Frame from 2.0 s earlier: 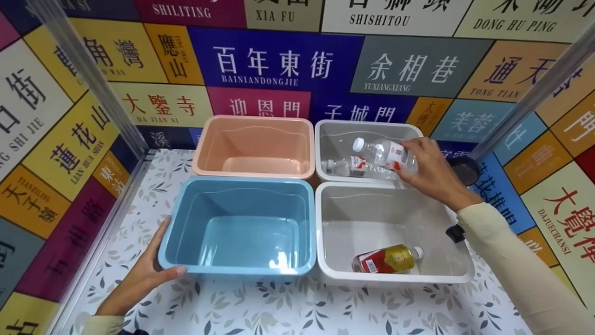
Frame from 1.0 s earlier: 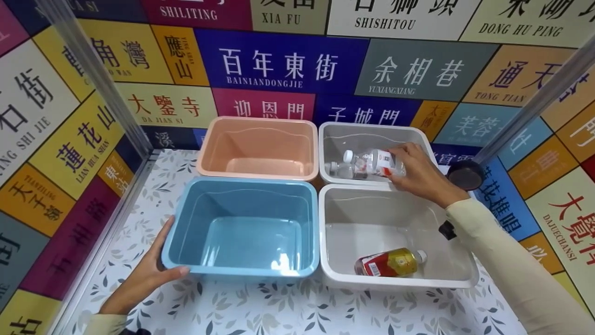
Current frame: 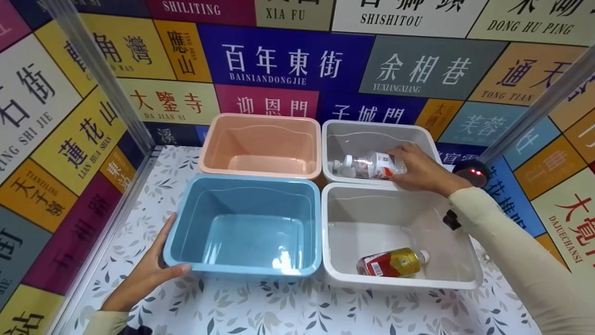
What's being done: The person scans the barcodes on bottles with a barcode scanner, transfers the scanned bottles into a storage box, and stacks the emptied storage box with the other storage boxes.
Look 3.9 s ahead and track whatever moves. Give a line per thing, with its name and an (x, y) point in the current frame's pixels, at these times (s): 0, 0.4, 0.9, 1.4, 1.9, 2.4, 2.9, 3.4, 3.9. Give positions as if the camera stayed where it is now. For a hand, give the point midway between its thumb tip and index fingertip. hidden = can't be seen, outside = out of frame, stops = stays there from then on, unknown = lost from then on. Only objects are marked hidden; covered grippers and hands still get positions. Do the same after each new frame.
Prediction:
right hand: (392, 162) (391, 163) (389, 166) (390, 167) (392, 171) (393, 182) (393, 195) (391, 208) (389, 219)

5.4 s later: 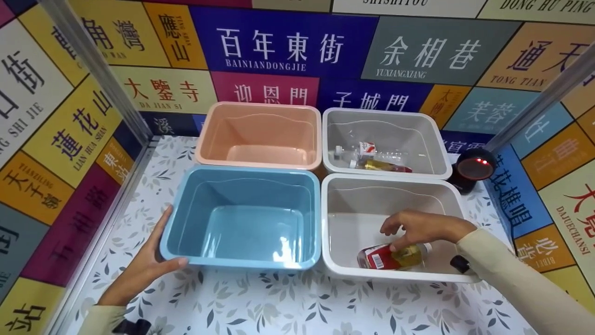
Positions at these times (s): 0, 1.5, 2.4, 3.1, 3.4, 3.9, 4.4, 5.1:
tea bottle with red and yellow label: (392, 256) (391, 254) (386, 229) (386, 214) (390, 208) (395, 201) (403, 195) (418, 184)
right hand: (391, 239) (392, 251) (389, 224) (390, 205) (392, 201) (401, 194) (409, 189) (426, 178)

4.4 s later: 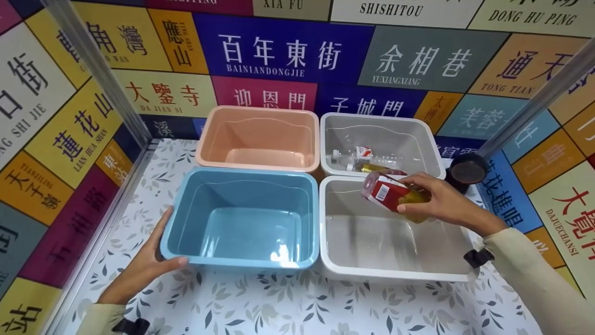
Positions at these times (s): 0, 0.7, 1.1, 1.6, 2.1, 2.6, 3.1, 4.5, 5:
tea bottle with red and yellow label: (398, 196) (412, 185) (423, 181) (437, 175) (453, 173) (465, 173) (474, 175) (481, 182) (483, 183)
right hand: (404, 191) (421, 181) (431, 175) (445, 169) (462, 166) (478, 169) (484, 172) (491, 178) (488, 179)

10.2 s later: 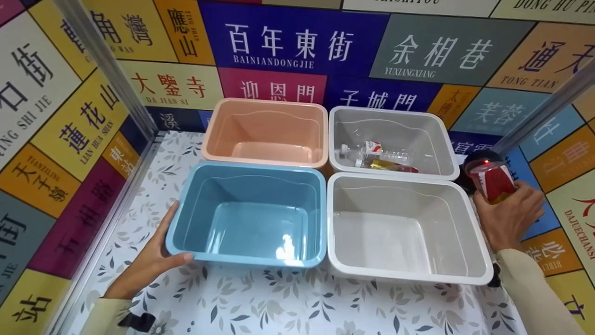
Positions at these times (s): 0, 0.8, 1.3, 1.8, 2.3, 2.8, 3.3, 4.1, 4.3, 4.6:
right hand: (504, 180) (502, 184) (504, 186) (500, 183) (491, 179) (492, 180) (500, 186) (492, 183) (491, 181) (491, 178)

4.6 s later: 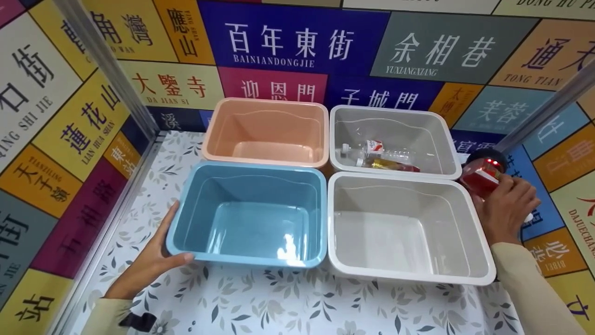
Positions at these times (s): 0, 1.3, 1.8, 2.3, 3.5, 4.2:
tea bottle with red and yellow label: (493, 188) hidden (503, 190) (504, 195) (500, 198) (500, 182)

